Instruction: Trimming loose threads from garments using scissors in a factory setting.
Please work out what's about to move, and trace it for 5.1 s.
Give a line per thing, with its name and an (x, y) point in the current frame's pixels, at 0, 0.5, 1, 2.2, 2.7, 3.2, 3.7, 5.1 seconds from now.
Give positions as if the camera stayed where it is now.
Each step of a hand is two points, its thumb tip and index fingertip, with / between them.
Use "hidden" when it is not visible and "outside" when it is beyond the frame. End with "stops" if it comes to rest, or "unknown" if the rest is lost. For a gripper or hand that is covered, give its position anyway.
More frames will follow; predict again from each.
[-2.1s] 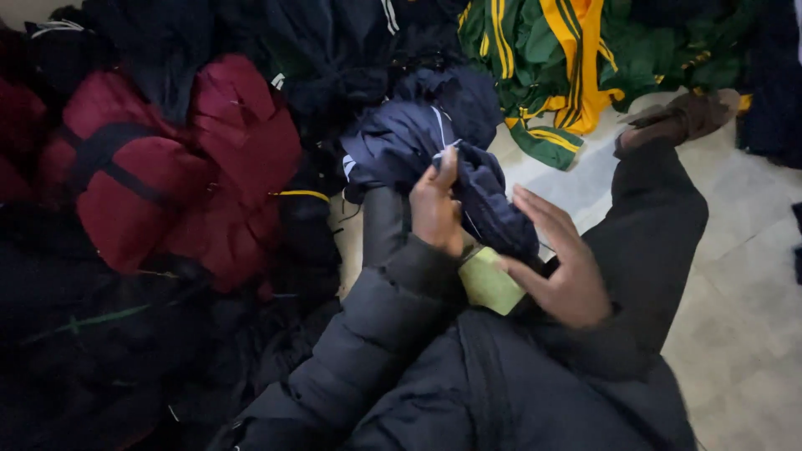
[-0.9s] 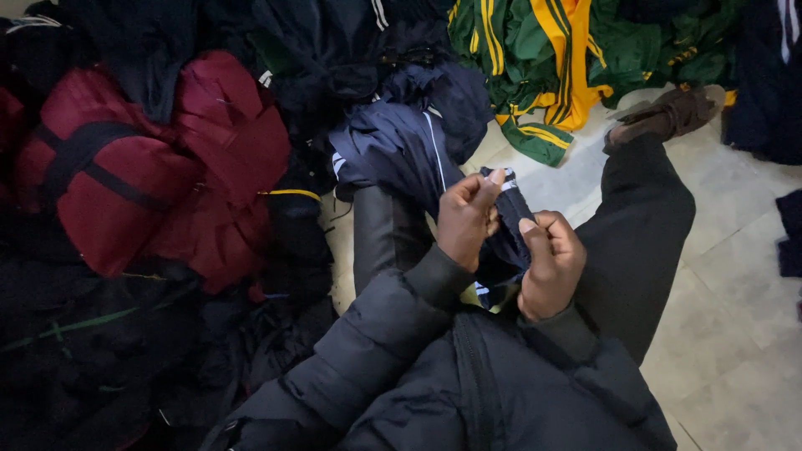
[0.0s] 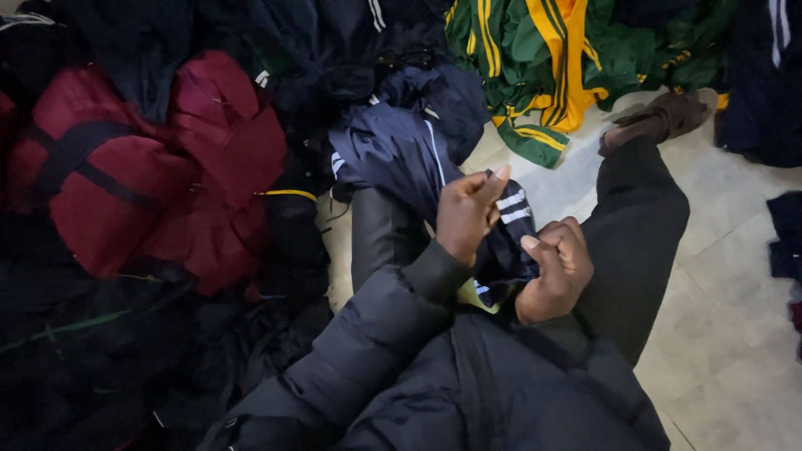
left hand: (503, 169)/(494, 205) (510, 174)/(513, 209) (525, 189)/(515, 216) (494, 174)/(489, 204) (515, 187)/(511, 210) (493, 173)/(490, 197) (405, 135)/(417, 152) (499, 167)/(497, 196)
right hand: (525, 227)/(544, 265) (526, 213)/(528, 231) (530, 221)/(544, 255) (511, 210)/(520, 206) (533, 205)/(529, 231) (508, 205)/(521, 224) (508, 237)/(525, 236) (524, 215)/(528, 228)

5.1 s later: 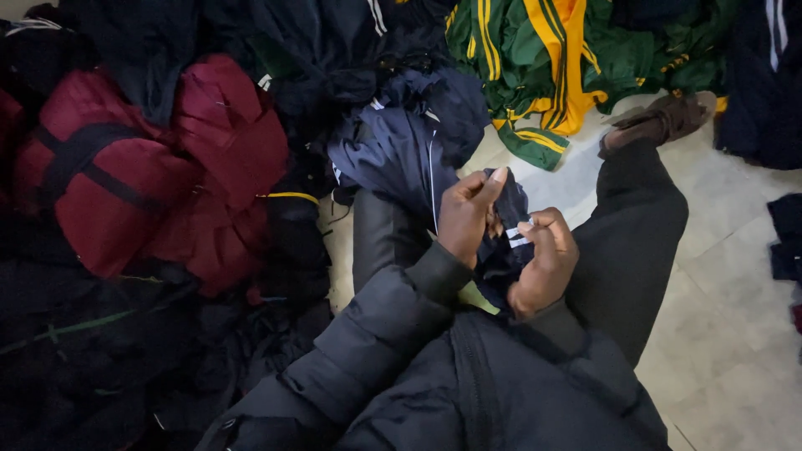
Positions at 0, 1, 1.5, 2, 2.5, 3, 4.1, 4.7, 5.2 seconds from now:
navy track jacket with white stripes: (421, 173) (420, 171) (420, 170) (414, 167) (427, 170) (407, 160) (434, 180) (432, 190) (366, 173)
left hand: (500, 172)/(497, 200) (498, 168)/(498, 192) (489, 170)/(492, 202) (493, 173)/(487, 206) (379, 124)/(378, 128) (446, 151)/(446, 152) (401, 146)/(411, 141) (429, 211)/(431, 202) unknown
right hand: (524, 219)/(527, 231) (511, 223)/(528, 249) (513, 226)/(535, 254) (496, 221)/(519, 231) (495, 245)/(492, 222) (489, 239)/(489, 212) (510, 214)/(501, 204) (488, 228)/(503, 190) (570, 170)/(536, 155)

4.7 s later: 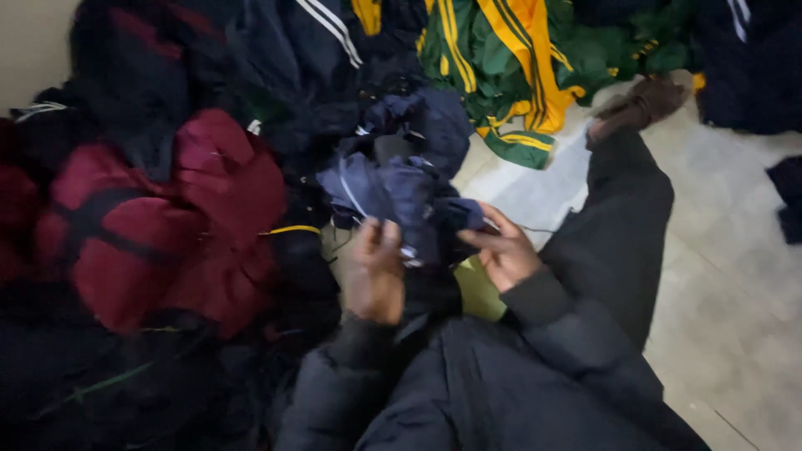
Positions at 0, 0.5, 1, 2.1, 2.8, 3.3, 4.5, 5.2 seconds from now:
navy track jacket with white stripes: (399, 207) (326, 199) (198, 186) (410, 233) (452, 222) (410, 141) (399, 210) (389, 216)
right hand: (459, 235)/(469, 198) (531, 171)/(498, 161) unknown

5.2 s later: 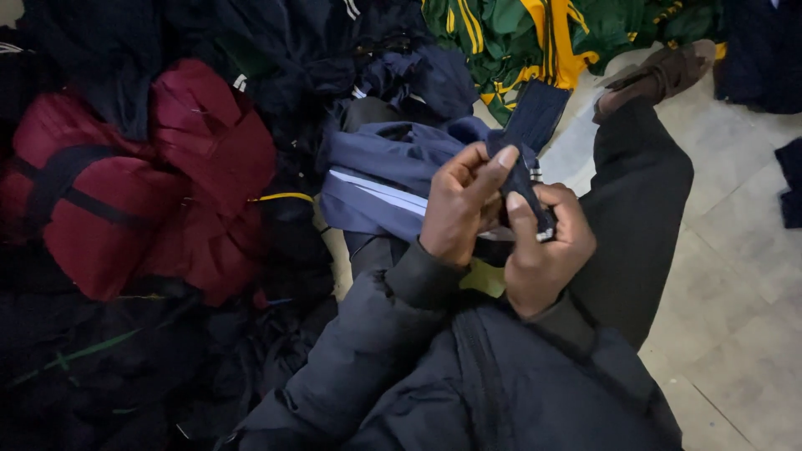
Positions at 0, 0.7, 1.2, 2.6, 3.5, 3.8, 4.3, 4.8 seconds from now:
navy track jacket with white stripes: (411, 182) (408, 183) (414, 189) (411, 194) (421, 200) (414, 201) stops
left hand: (502, 154)/(506, 165) (481, 136)/(492, 153) (505, 168)/(508, 203) (494, 157)/(501, 165) (529, 205)/(521, 196) (501, 168)/(510, 177) (533, 199)/(520, 216) (522, 179)/(535, 204)
right hand: (520, 189)/(520, 196) (522, 193)/(533, 241) (522, 201)/(532, 198) (498, 219)/(515, 235) (541, 200)/(540, 227) (529, 208)/(541, 249) (542, 205)/(540, 208) (518, 212)/(528, 237)

